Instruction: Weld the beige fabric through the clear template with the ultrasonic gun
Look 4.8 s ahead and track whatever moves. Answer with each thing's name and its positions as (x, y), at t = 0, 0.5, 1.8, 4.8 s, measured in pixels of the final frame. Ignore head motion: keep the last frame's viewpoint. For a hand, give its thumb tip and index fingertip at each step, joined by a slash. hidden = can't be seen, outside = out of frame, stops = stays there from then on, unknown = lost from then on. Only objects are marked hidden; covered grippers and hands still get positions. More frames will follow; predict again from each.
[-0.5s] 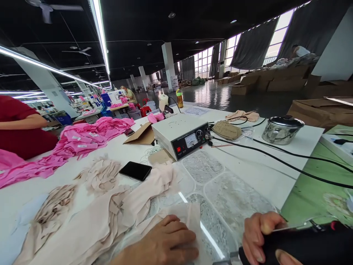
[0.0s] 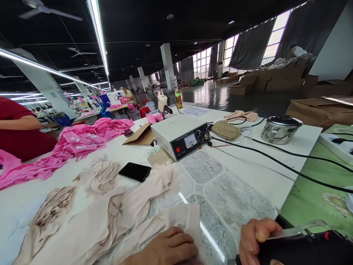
beige fabric piece: (168, 223) (170, 224) (170, 226) outside

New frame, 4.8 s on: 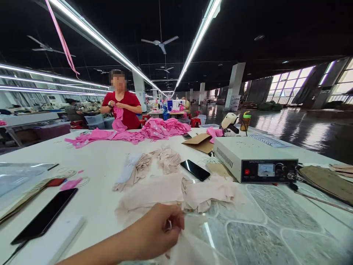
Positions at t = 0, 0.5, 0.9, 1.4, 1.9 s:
beige fabric piece: (185, 247) (173, 233) (163, 216) (154, 199) (159, 190)
left hand: (173, 234)/(180, 235) (147, 226)/(150, 223) unknown

